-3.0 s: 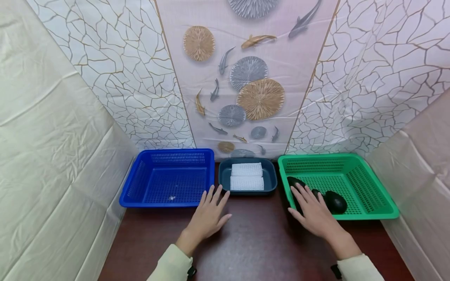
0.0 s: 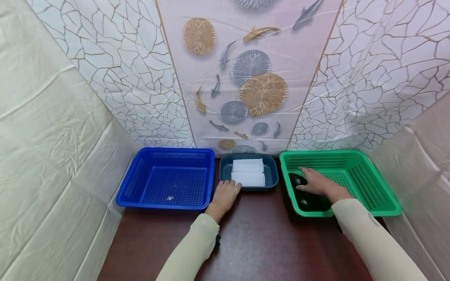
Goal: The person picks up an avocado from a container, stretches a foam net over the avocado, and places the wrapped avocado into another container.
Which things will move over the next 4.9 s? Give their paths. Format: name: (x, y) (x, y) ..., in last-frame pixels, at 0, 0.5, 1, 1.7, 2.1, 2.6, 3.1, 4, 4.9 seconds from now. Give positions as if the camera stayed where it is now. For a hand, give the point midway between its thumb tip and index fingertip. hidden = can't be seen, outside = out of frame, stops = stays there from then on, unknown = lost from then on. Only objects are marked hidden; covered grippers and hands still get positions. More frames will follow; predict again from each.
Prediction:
dark green avocado: (297, 182) (297, 182) (295, 180) (296, 180) (297, 178) (300, 176) (302, 175) (297, 176) (284, 188)
right hand: (300, 176) (299, 176) (296, 177) (298, 178) (300, 177) (302, 174) (304, 172) (297, 173) (283, 184)

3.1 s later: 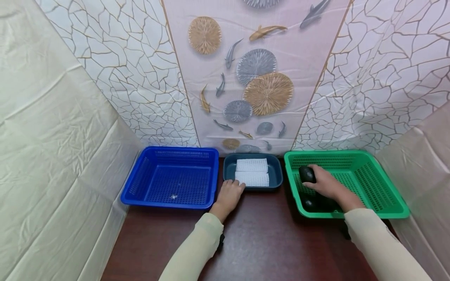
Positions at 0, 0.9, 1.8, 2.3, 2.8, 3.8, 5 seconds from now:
dark green avocado: (307, 176) (302, 176) (288, 189) (281, 202) (275, 214) (269, 224) (268, 231)
right hand: (309, 173) (302, 174) (288, 185) (281, 197) (276, 209) (272, 220) (272, 227)

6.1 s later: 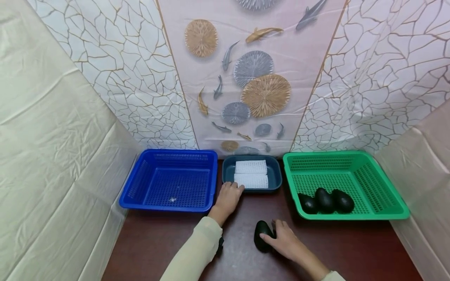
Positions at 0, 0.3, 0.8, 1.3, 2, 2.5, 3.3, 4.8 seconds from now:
white foam net sleeve: (251, 182) (251, 182) (251, 182) (251, 182) (251, 182) (251, 182) (255, 181) (261, 175)
left hand: (244, 188) (244, 188) (244, 188) (245, 190) (245, 179) (249, 177) (248, 179) (252, 178)
right hand: (271, 226) (271, 224) (266, 222) (258, 215) (268, 189) (269, 180) (271, 176) (278, 172)

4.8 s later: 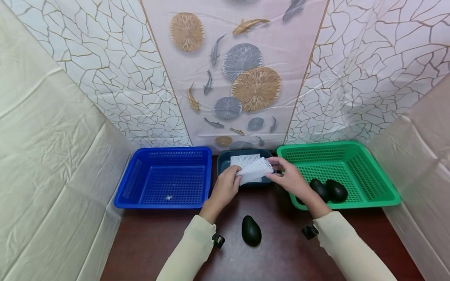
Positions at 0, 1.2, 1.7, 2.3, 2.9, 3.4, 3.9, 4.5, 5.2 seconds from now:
white foam net sleeve: (254, 169) (257, 175) (257, 176) (256, 179) (254, 180) (254, 178) (254, 178) (255, 181) (257, 188)
left hand: (246, 173) (261, 170) (260, 172) (260, 176) (256, 176) (245, 174) (239, 174) (248, 177) (256, 175)
right hand: (271, 166) (266, 175) (263, 178) (262, 178) (261, 179) (272, 176) (277, 175) (273, 175) (264, 177)

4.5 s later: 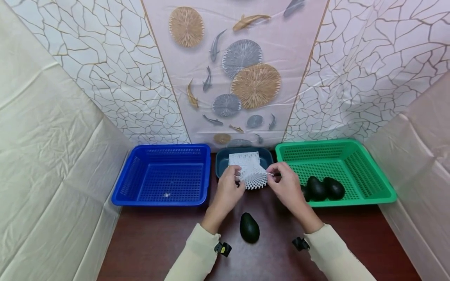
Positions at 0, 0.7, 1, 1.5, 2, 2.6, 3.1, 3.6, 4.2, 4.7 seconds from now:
white foam net sleeve: (254, 179) (256, 186) (255, 185) (252, 183) (255, 188) (252, 189) (253, 185) (252, 184) (250, 185) (248, 186)
left hand: (247, 174) (255, 173) (251, 174) (242, 176) (254, 180) (251, 174) (243, 175) (241, 176) (244, 182) (242, 191)
right hand: (272, 173) (263, 175) (264, 178) (270, 178) (265, 179) (261, 182) (269, 183) (267, 181) (262, 185) (264, 191)

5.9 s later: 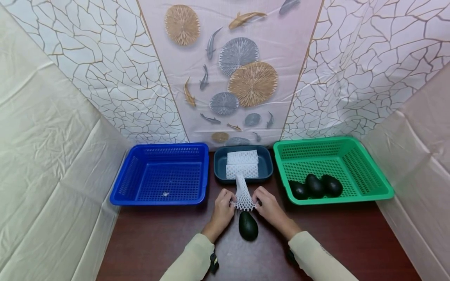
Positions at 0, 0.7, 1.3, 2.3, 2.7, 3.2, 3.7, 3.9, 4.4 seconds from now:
white foam net sleeve: (243, 195) (243, 199) (243, 198) (244, 201) (243, 202) (242, 204) (240, 205) (241, 206) (245, 207)
left hand: (236, 201) (237, 208) (236, 205) (236, 210) (239, 214) (239, 216) (241, 218) (244, 221) (249, 224)
right hand: (262, 201) (263, 208) (264, 205) (264, 208) (259, 208) (258, 212) (255, 219) stops

